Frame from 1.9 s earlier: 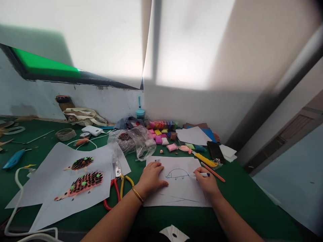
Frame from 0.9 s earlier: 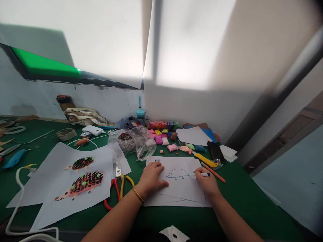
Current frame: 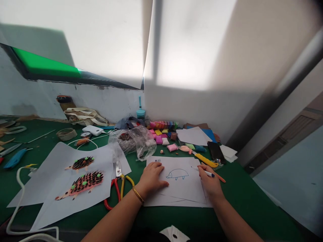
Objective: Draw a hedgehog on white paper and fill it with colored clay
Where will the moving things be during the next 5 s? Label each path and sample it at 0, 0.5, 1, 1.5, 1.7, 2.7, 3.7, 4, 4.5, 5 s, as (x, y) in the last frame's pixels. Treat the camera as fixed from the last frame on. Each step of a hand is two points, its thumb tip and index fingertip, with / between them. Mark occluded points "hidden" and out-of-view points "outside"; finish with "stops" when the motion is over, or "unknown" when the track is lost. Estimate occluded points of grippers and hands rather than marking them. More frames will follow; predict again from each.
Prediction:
white marker with blue tip: (203, 171) (203, 171) (191, 166) (177, 177) (177, 177) (177, 177) (177, 177) (177, 177) (177, 176) (183, 173)
right hand: (200, 167)/(197, 168) (200, 167)/(197, 166) (188, 163)/(187, 167) (175, 174)/(175, 177) (174, 174)/(173, 178) (174, 175)/(173, 177) (175, 173)/(174, 177) (174, 174)/(173, 177) (174, 173)/(174, 176) (181, 169)/(179, 172)

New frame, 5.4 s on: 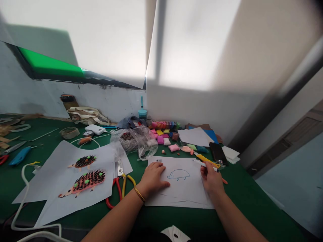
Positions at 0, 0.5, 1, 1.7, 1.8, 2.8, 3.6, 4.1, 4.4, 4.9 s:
white marker with blue tip: (204, 165) (193, 169) (206, 165) (203, 160) (203, 160) (200, 162) (193, 166) (182, 169) (178, 170) (176, 172)
small marker cap: (159, 161) (159, 161) (159, 161) (159, 161) (159, 161) hidden hidden (166, 165) (168, 167) (170, 170)
left hand: (170, 186)/(167, 169) (170, 186)/(167, 168) (169, 185)/(166, 165) (161, 168)/(163, 164) (160, 167)/(162, 163) (156, 165)/(159, 160) (159, 160)/(160, 160) (165, 165)/(167, 163) (166, 167)/(168, 165) (169, 171)/(170, 170)
right hand: (203, 161)/(203, 162) (191, 165)/(189, 168) (200, 160)/(199, 162) (207, 160)/(205, 159) (206, 161)/(205, 158) (197, 163)/(197, 159) (192, 166)/(190, 161) (187, 172)/(181, 164) (186, 173)/(180, 167) (183, 176)/(177, 172)

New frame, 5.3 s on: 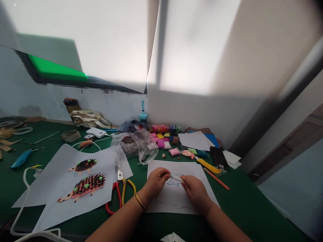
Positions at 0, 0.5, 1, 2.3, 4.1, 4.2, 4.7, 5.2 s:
white marker with blue tip: (177, 178) (177, 178) (177, 179) (203, 170) stops
small marker cap: (172, 176) (171, 176) (172, 176) (196, 164) stops
small peach clay lump: (164, 155) (164, 155) (164, 155) (164, 155) (164, 155) (164, 155) (162, 154) (174, 165)
left hand: (169, 176)/(170, 175) (170, 177)/(171, 176) (170, 175)/(172, 174) (164, 194)/(163, 171) (161, 167)/(163, 166) (161, 164)/(164, 161) (162, 155)/(162, 154) (175, 168)/(174, 167)
right hand: (182, 182)/(177, 179) (183, 181)/(178, 178) (181, 182)/(177, 182) (193, 174)/(189, 170) (192, 174)/(189, 171) (192, 174)/(189, 171) (193, 173)/(189, 170) (177, 167)/(176, 166)

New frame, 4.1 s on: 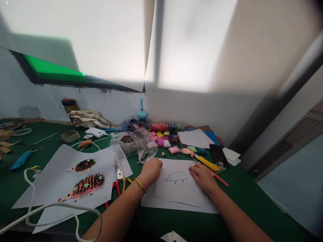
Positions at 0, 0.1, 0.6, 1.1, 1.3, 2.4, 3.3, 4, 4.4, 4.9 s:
small peach clay lump: (163, 154) (163, 154) (162, 153) (174, 163) (170, 162) (163, 161) hidden hidden (164, 156) (173, 165)
tiny dark clay ball: hidden hidden hidden (175, 164) (184, 162) (191, 162) (184, 162) stops
left hand: (161, 165)/(162, 164) (161, 162)/(163, 159) (162, 154)/(162, 153) (175, 166)/(174, 165) (170, 164)/(171, 161) (162, 163)/(166, 159) (163, 159)/(165, 158) (164, 161)/(165, 158) (165, 153)/(167, 154) (176, 166)/(174, 163)
right hand: (192, 171)/(188, 169) (192, 171)/(189, 169) (193, 171)/(189, 168) (176, 165)/(176, 164) (189, 161)/(185, 163) (194, 163)/(191, 161) (186, 163)/(184, 163) (192, 161)/(189, 160) (193, 162)/(190, 161) (183, 169)/(180, 164)

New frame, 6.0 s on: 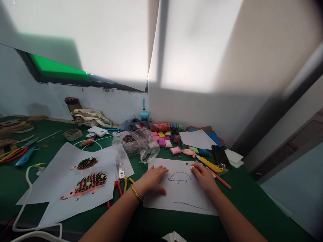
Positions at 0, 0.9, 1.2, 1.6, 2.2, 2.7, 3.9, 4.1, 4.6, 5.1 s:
small peach clay lump: (192, 166) (175, 178) (175, 179) (175, 179) (176, 181) (184, 178) (194, 169) (190, 170) (176, 182) (174, 181)
small peach clay piece: hidden hidden hidden hidden hidden (171, 176) (159, 168) (160, 171) (156, 171) (156, 171)
left hand: (165, 196)/(170, 171) (177, 178)/(176, 179) (176, 178)/(176, 182) (175, 177)/(176, 182) (177, 180)/(178, 185) (173, 175)/(172, 179) (160, 169)/(162, 164) (163, 171)/(166, 168) (176, 180)/(176, 183) (174, 179)/(175, 186)
right hand: (192, 166)/(191, 167) (175, 179)/(175, 182) (176, 181)/(175, 184) (176, 180)/(174, 181) (177, 182)/(175, 182) (184, 176)/(185, 179) (194, 168)/(193, 167) (192, 169)/(189, 168) (175, 183)/(172, 180) (177, 183)/(174, 182)

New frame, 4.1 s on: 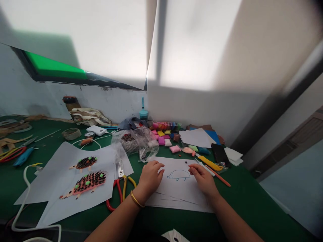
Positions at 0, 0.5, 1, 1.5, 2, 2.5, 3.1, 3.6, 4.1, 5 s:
small peach clay lump: (190, 169) (175, 180) (174, 180) (175, 181) (175, 180) (175, 181) (175, 179) (176, 180) (175, 185) (160, 166)
left hand: (163, 170)/(165, 167) (175, 178)/(175, 181) (173, 177)/(175, 185) (175, 181)/(174, 182) (176, 180)/(175, 183) (176, 181)/(175, 184) (175, 179)/(174, 182) (177, 183)/(175, 183) (178, 189)/(175, 188) (160, 163)/(160, 168)
right hand: (191, 168)/(189, 166) (175, 182)/(172, 178) (176, 181)/(173, 180) (175, 183)/(172, 180) (175, 183)/(173, 179) (176, 183)/(172, 179) (175, 184)/(174, 178) (178, 181)/(176, 181) (177, 186)/(174, 184) (195, 174)/(191, 169)

